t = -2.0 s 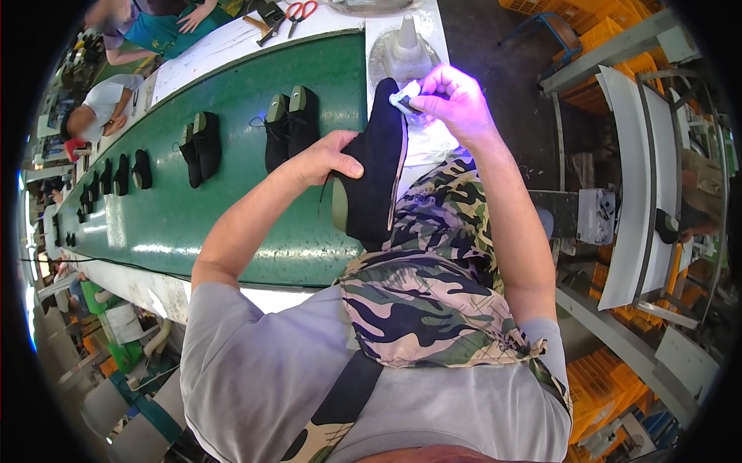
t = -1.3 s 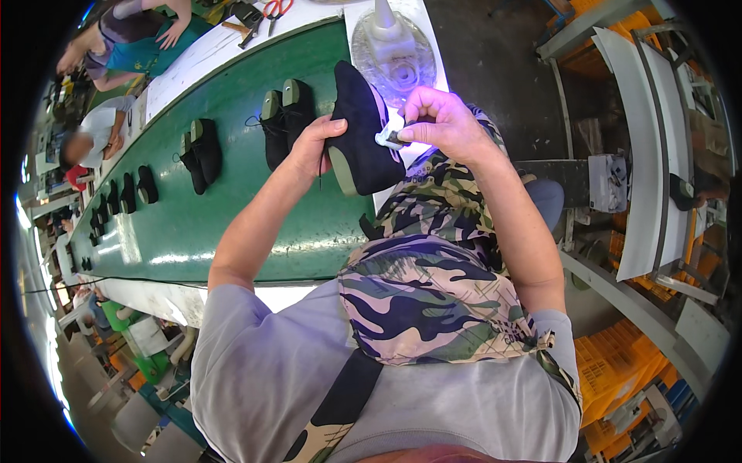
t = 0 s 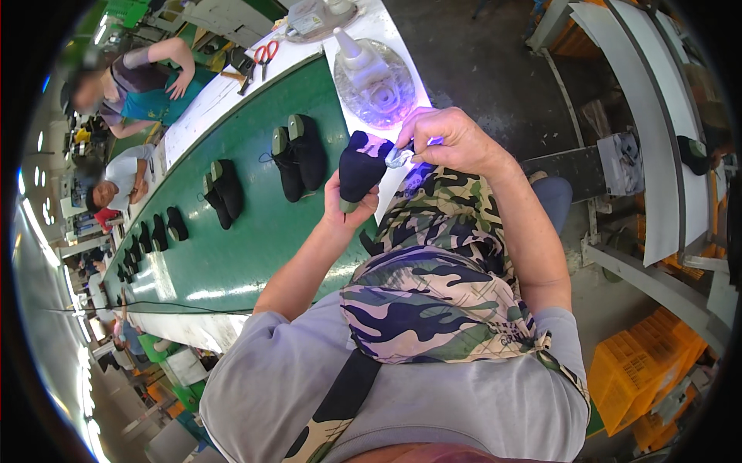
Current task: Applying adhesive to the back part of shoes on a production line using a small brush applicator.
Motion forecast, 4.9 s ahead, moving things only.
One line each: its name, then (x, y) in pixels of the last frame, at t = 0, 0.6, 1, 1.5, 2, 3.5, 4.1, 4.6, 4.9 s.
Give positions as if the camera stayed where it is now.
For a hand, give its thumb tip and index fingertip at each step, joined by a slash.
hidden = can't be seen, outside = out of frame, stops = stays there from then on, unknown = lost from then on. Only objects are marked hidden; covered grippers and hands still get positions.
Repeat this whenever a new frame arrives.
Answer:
small white brush applicator: (400, 157) (517, 129) (533, 128) (536, 134) (533, 137) (390, 101) (417, 103) (399, 82) (373, 86)
black shoe on green last: (362, 169) (530, 91) hidden (719, 153) (689, 83) stops
black shoe on green last: (286, 164) (286, 164) (286, 164) (286, 164) (286, 164) (285, 173) (300, 169) (326, 133) (342, 155)
black shoe on green last: (307, 152) (307, 152) (307, 152) (307, 152) (307, 152) (242, 179) (245, 184) stops
left hand: (348, 165)/(362, 166) (482, 72)/(483, 55) unknown
right hand: (418, 161)/(427, 152) (517, 132)/(521, 135) (537, 130)/(538, 134) (537, 136)/(539, 137) (538, 137)/(541, 138) (399, 101)/(397, 99) (420, 97)/(426, 97) (398, 78)/(405, 76) (380, 82)/(385, 77)

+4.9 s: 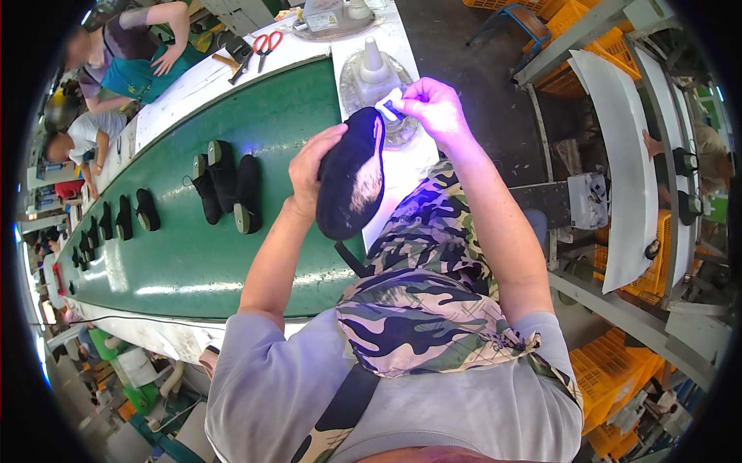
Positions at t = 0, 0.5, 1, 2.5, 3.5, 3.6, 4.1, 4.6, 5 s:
small white brush applicator: (391, 106) (381, 113) (379, 135) (367, 157) (385, 191) (386, 194) (425, 163) (504, 160) (519, 170)
black shoe on green last: (351, 174) (348, 183) (355, 170) (347, 177) (344, 191) (344, 194) (347, 172) (580, 143) hidden
left hand: (350, 159)/(340, 135) (348, 167)/(337, 142) (355, 166)/(343, 136) (336, 173)/(350, 165) (323, 174)/(344, 176) (323, 178)/(342, 178) (321, 166)/(338, 161) (536, 107)/(526, 81) unknown
right hand: (399, 103)/(405, 100) (390, 109)/(395, 104) (386, 129)/(393, 124) (376, 157)/(384, 149) (400, 197)/(408, 187) (401, 198)/(409, 189) (416, 175)/(422, 166) (506, 163)/(507, 166) (520, 171)/(521, 175)

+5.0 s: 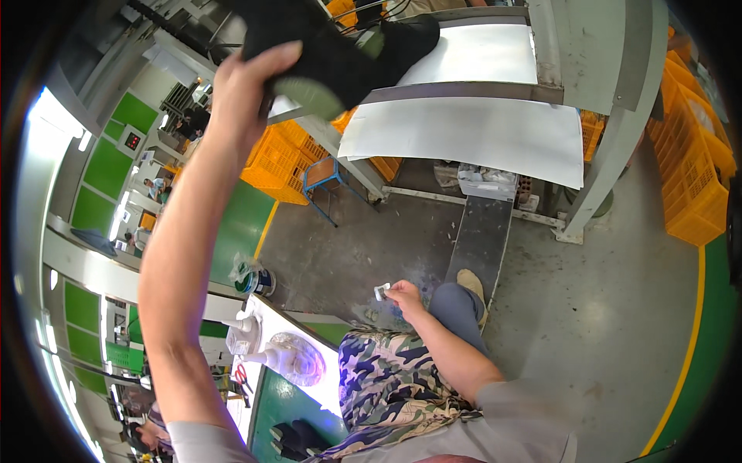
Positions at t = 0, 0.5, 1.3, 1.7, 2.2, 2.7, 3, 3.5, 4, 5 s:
small white brush applicator: (383, 292) (381, 295) (391, 278) (331, 324) (283, 372) (282, 380) (281, 390) (274, 390) (269, 379) (298, 400)
black shoe on green last: (307, 56) (428, 60) hidden hidden hidden hidden hidden hidden hidden hidden
black shoe on green last: hidden hidden (319, 427) (310, 421) (289, 419) (293, 424) (297, 418) (304, 404) (312, 416) (306, 413)
left hand: (295, 55)/(294, 44) (405, 52)/(393, 31) (325, 427)/(318, 433) (310, 423)/(314, 420) (304, 410)/(287, 401) (290, 418)/(272, 414) (296, 414)/(276, 408) (312, 415)/(296, 404) (315, 434)/(312, 416) (294, 418)/(309, 402)
right hand: (384, 291)/(389, 291) (386, 295)/(390, 292) (391, 274)/(391, 275) (330, 322)/(333, 318) (284, 369)/(283, 365) (281, 376)/(281, 372) (280, 385)/(279, 381) (273, 386)/(271, 381) (269, 374)/(268, 370) (298, 397)/(298, 391)

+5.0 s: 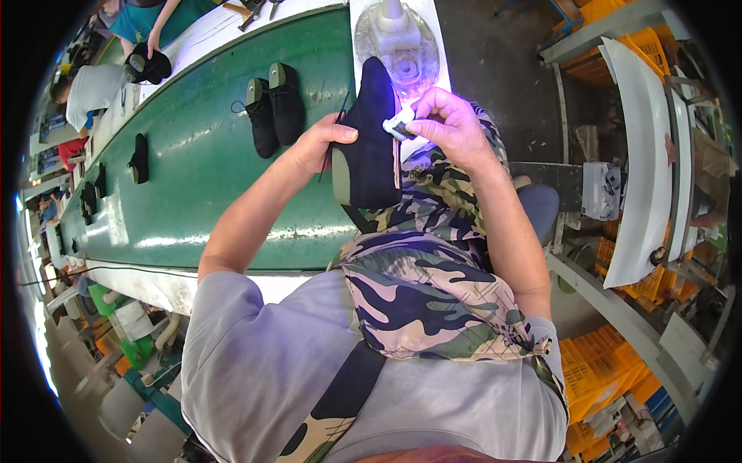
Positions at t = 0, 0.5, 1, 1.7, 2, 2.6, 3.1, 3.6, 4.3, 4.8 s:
small white brush applicator: (400, 126) (404, 151) (414, 163) (422, 155) (448, 134) (521, 145) (537, 145) (540, 146) (541, 143) (505, 103)
black shoe on green last: (262, 118) (262, 118) (262, 118) (262, 118) (262, 118) (262, 118) (262, 118) (262, 118) (262, 118) (278, 86)
black shoe on green last: (286, 104) (286, 104) (286, 104) (286, 104) (286, 104) (286, 104) (286, 104) (286, 104) (286, 104) (309, 96)
left hand: (356, 136)/(377, 125) (356, 124)/(376, 128) (355, 135)/(381, 140) (352, 144)/(369, 143) (372, 130)/(385, 120) unknown
right hand: (408, 125)/(417, 118) (418, 155)/(427, 145) (432, 170)/(442, 158) (440, 163)/(452, 159) (459, 147)/(462, 136) (521, 146)/(523, 151) (539, 149)/(539, 153) (542, 151)/(544, 154) (548, 145)/(548, 146) (511, 104)/(516, 105)

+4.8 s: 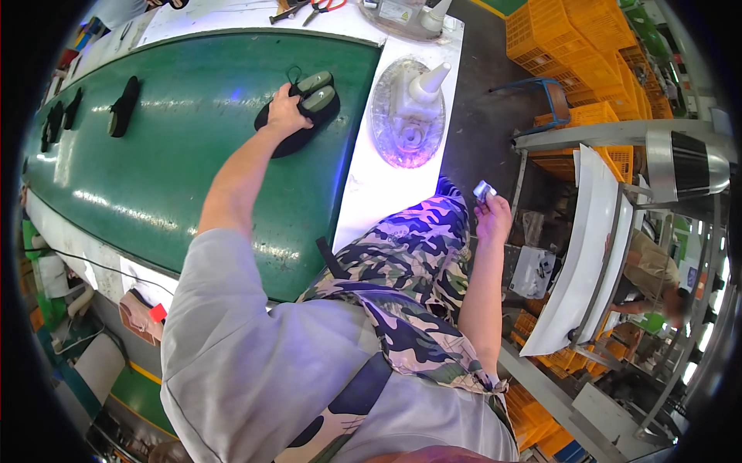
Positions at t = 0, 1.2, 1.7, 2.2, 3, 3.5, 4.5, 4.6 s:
small white brush applicator: (485, 192) (417, 137) (429, 151) (430, 142) (439, 136) (418, 164) (433, 143) (431, 144)
black shoe on green last: (290, 98) (294, 154) (307, 154) (334, 159) (392, 213) (386, 190) (374, 211) (373, 212)
black shoe on green last: (311, 119) (267, 148) stops
left hand: (309, 123)/(300, 99) (299, 160)/(283, 136) (305, 163)/(301, 161) (332, 163)/(333, 145) (382, 184)/(390, 159) (380, 178)/(386, 148) (356, 223)/(378, 194) (356, 221)/(379, 194)
right hand: (490, 194)/(493, 196) (423, 142)/(424, 139) (433, 147)/(440, 149) (432, 143)/(438, 145) (445, 137)/(454, 137) (426, 166)/(435, 165) (441, 145)/(450, 144) (439, 148)/(448, 146)

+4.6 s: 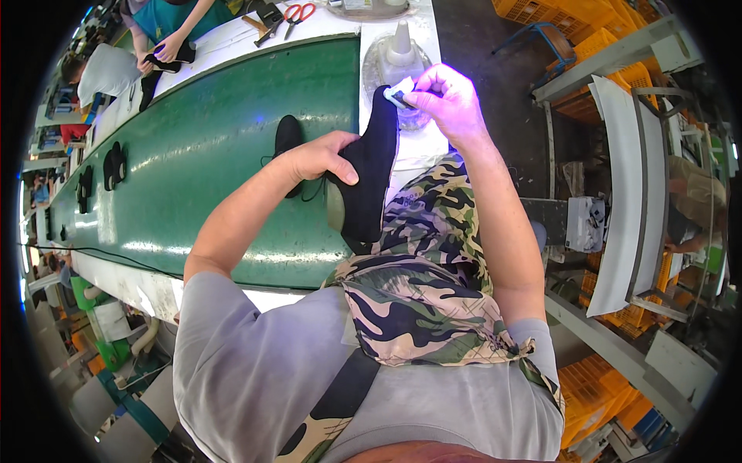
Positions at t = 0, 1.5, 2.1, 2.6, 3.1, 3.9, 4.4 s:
small white brush applicator: (401, 94) (428, 179) (478, 159) (516, 177) (532, 173) (528, 183) (534, 161)
black shoe on green last: (366, 170) (387, 166) (404, 148) (613, 169) (670, 203) (664, 216) (664, 216)
black shoe on green last: (289, 144) (289, 144) (289, 144) (289, 144) (289, 144) (289, 144) (307, 148)
left hand: (353, 183)/(376, 158) (360, 148)/(381, 144) (374, 128)/(391, 119) (594, 141)/(589, 122) (671, 196)/(673, 178) (297, 126)/(279, 117) (306, 145)/(304, 145)
right hand: (410, 95)/(418, 90) (442, 188)/(453, 179) (482, 167)/(491, 164) (517, 178)/(519, 182) (531, 176)/(533, 180) (530, 182)/(531, 184) (536, 160)/(538, 163)

